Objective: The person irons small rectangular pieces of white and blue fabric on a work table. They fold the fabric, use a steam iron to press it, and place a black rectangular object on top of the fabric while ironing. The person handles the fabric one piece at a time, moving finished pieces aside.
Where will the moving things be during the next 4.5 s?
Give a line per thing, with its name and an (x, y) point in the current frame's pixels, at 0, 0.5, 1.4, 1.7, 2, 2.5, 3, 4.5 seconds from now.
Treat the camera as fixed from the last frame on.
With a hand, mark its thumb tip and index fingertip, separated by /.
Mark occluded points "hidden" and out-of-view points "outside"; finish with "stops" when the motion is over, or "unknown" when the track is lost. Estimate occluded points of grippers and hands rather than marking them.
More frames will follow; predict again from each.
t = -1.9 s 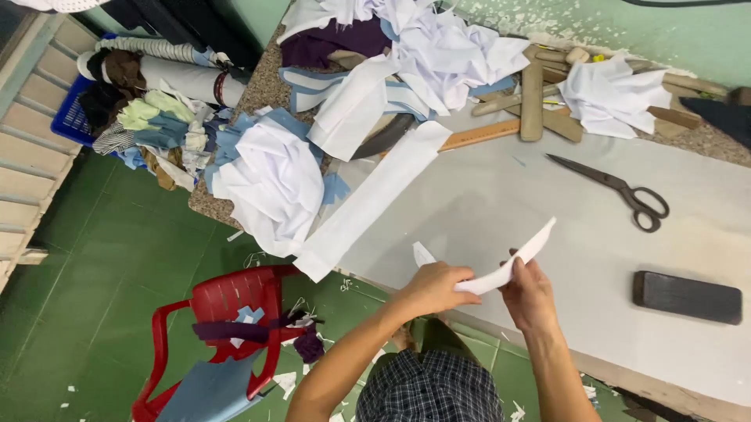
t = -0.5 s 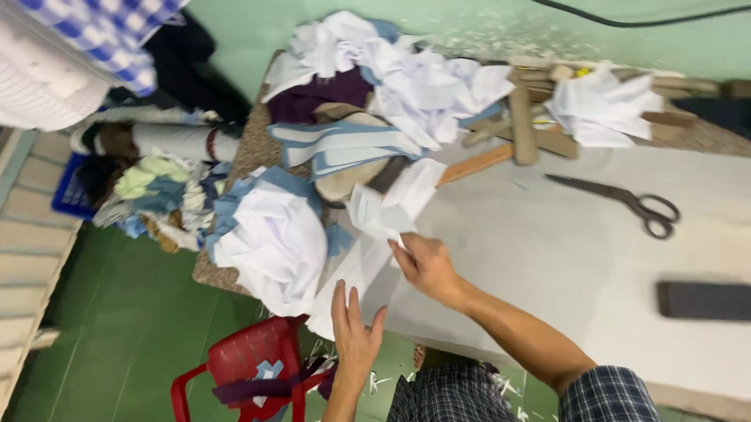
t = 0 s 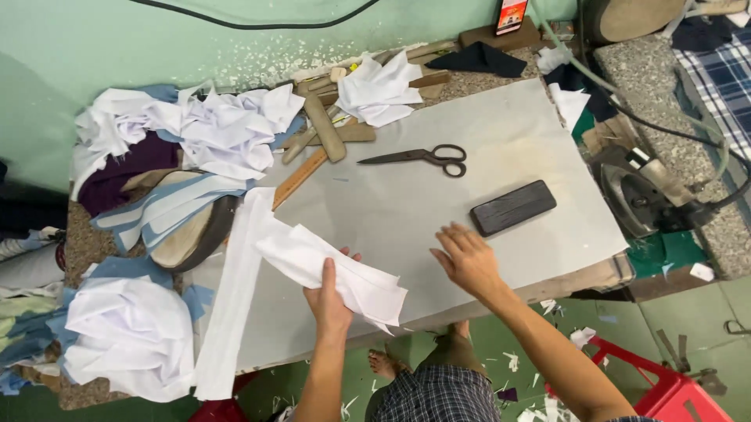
white rectangular fabric piece: (340, 277) (428, 250) (452, 245) (484, 172) (422, 254) (416, 310) (420, 292) (420, 292)
white rectangular fabric piece: hidden hidden (405, 264) (240, 255) (191, 277) stops
steam iron with hose: (640, 193) (640, 193) (640, 193) (640, 193) (640, 193) (640, 193) (640, 193) (504, 251)
left hand: (331, 257)/(333, 251) (392, 239)/(417, 224) (399, 264)/(397, 260) (225, 267)/(226, 256) (397, 292)/(372, 255) (375, 308)/(373, 311) (354, 298)/(341, 288) (338, 308)/(311, 300)
right hand: (433, 249)/(436, 235) (468, 272)/(459, 238) (483, 246)/(488, 238) (499, 208)/(496, 201) (437, 274)/(433, 275) (460, 307)/(464, 305) (493, 270)/(488, 258) (493, 260)/(497, 238)

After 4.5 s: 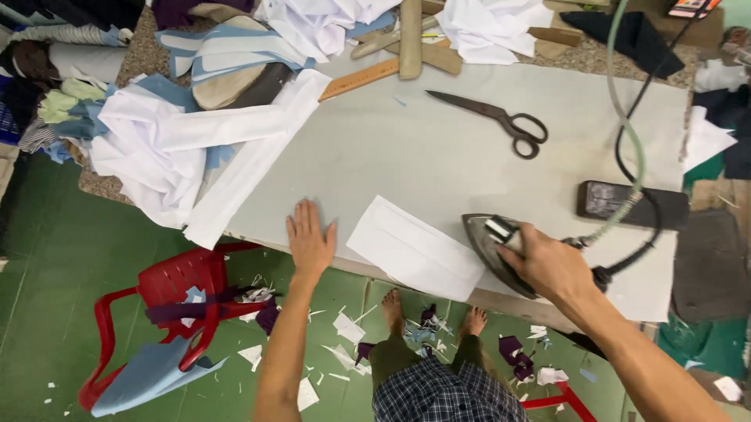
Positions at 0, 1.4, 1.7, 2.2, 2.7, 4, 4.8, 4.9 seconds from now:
steam iron with hose: (522, 252) (595, 249) (595, 249) (595, 249) (574, 246) (521, 258) (511, 251) (500, 243)
left hand: (333, 223)/(312, 202) (461, 275)/(462, 261) (449, 262)/(456, 257) (452, 261)/(470, 254) (446, 266)/(469, 258) (440, 254)/(453, 247) (429, 248)/(436, 238) (431, 252)/(436, 239)
right hand: (504, 254)/(522, 236) (502, 261)/(501, 254) (461, 268)/(471, 245) (529, 255)/(530, 244) (553, 238)/(567, 208) (499, 260)/(512, 246) (489, 256)/(499, 239) (478, 247)/(490, 231)

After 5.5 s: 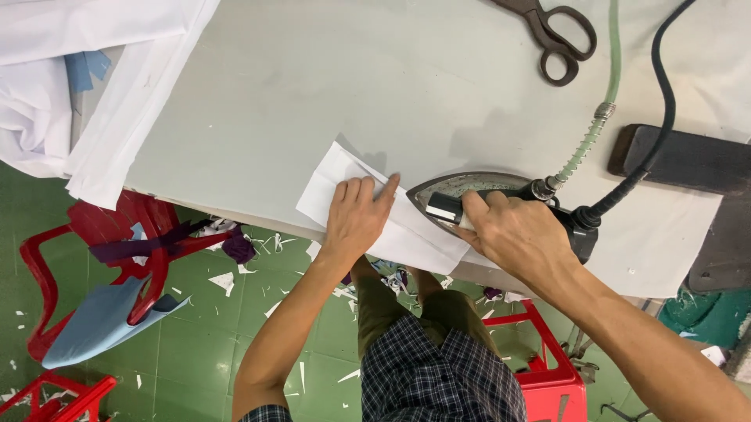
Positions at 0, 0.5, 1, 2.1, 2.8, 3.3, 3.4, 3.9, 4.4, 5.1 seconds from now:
steam iron with hose: (493, 217) (473, 200) (460, 186) (423, 160) (403, 150) (401, 149) (406, 148) (410, 154) (398, 150) (467, 195)
black rectangular block: (684, 161) (684, 161) (684, 161) (684, 161) (684, 161) (649, 169) (609, 184) (449, 279) (237, 147) (340, 144)
left hand: (389, 192)/(395, 176) (384, 204)/(381, 190) (376, 199)/(374, 179) (358, 195)/(353, 160) (500, 275)/(508, 255) (605, 227)/(625, 188) (585, 231)/(589, 206) (443, 314)/(456, 265) (259, 175)/(226, 146) (344, 169)/(364, 125)
right hand: (469, 231)/(478, 205) (445, 214)/(460, 199) (429, 188)/(446, 177) (381, 167)/(405, 142) (350, 166)/(374, 148) (346, 164)/(371, 147) (346, 160)/(373, 143) (354, 164)/(385, 136) (352, 164)/(377, 145) (420, 209)/(447, 188)

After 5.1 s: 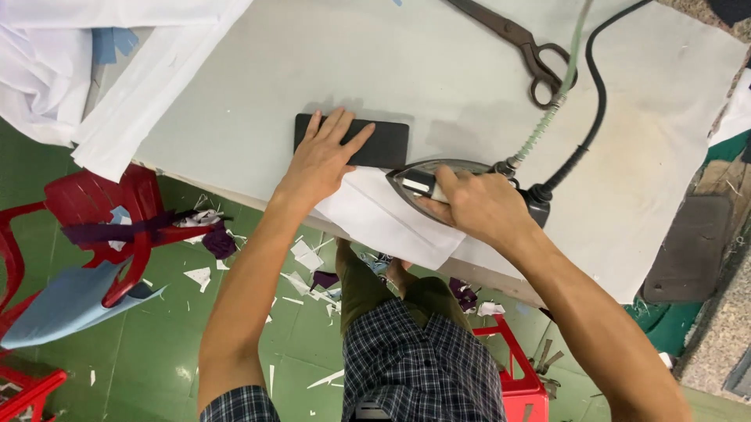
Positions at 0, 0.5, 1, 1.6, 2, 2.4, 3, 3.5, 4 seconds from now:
white rectangular fabric piece: (390, 219) (390, 219) (390, 219) (390, 223) (309, 169) (169, 100) stops
white rectangular fabric piece: (129, 12) (129, 12) (129, 12) (129, 12) (129, 12) outside outside (394, 192) (396, 216)
steam iron with hose: (465, 195) (515, 254) (580, 271) (535, 219) (511, 199) (511, 196) (498, 197) (537, 205) (571, 213)
black rectangular block: (351, 141) (415, 183) (457, 186) (479, 101) stops
left hand: (350, 165)/(373, 126) (395, 199)/(440, 176) (432, 204)/(468, 179) (382, 221)/(379, 193) (303, 163)/(301, 148) (139, 39)/(120, 20) outside (374, 205)/(374, 202) (403, 244)/(382, 236)
right hand: (423, 204)/(448, 187) (475, 284)/(490, 253) (545, 288)/(568, 267) (500, 226)/(528, 201) (480, 192)/(519, 185) (488, 186)/(529, 187) (476, 180)/(513, 194) (514, 197)/(545, 184) (549, 191)/(588, 189)

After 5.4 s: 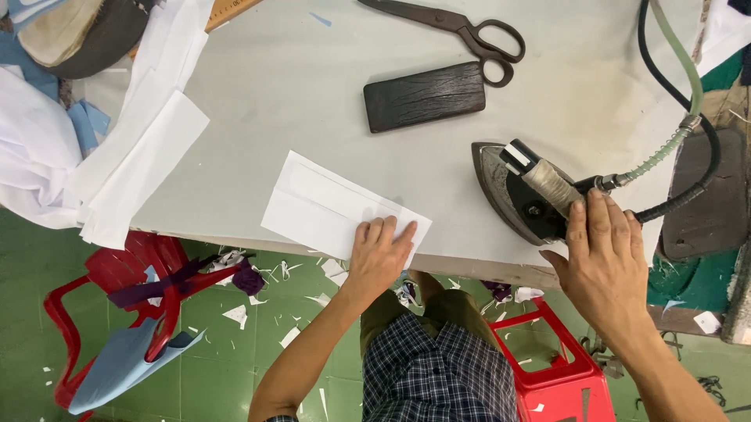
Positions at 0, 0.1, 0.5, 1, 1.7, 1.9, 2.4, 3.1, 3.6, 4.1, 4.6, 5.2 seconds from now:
steam iron with hose: (546, 193) (546, 193) (546, 193) (546, 193) (464, 212) (469, 219) (474, 223) (445, 204) (445, 204) (445, 203) (427, 188) (426, 193)
left hand: (410, 240)/(412, 224) (418, 252)/(415, 235) (382, 228)/(407, 201) (383, 237)/(406, 221) (387, 235)/(408, 219) (389, 237)/(401, 221) (370, 206)/(381, 189) (330, 190)/(323, 175) (366, 118)/(365, 100) (356, 206)/(361, 187) (361, 214)/(359, 195) (342, 198)/(345, 184)
right hand: (546, 251)/(577, 202) (546, 250)/(578, 203) (548, 252)/(576, 202) (538, 194)/(548, 155) (430, 216)/(453, 192) (435, 229)/(454, 206) (440, 240)/(455, 213) (415, 221)/(428, 199) (407, 221)/(419, 191) (413, 220)/(421, 190) (396, 205)/(410, 179) (400, 210)/(412, 190)

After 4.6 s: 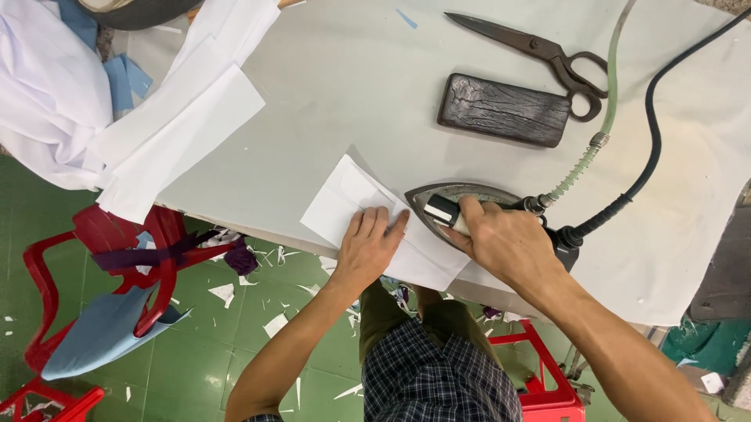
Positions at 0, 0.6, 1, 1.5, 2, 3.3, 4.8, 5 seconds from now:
steam iron with hose: (487, 223) (484, 227) (468, 213) (465, 210) (449, 202) (411, 175) (436, 182) (482, 214)
black rectangular block: (503, 110) (503, 110) (503, 110) (503, 110) (503, 110) (503, 110) (321, 132) (349, 160)
left hand: (403, 232)/(406, 212) (385, 212)/(391, 198) (387, 220)/(390, 201) (374, 204)/(375, 185) (368, 196)/(368, 179) (358, 206)/(354, 177) (327, 162)/(326, 115) (350, 184)/(364, 142)
right hand: (451, 234)/(468, 210) (454, 240)/(469, 222) (438, 218)/(452, 207) (432, 217)/(448, 203) (415, 210)/(435, 195) (373, 179)/(397, 160) (382, 206)/(406, 176) (431, 232)/(455, 202)

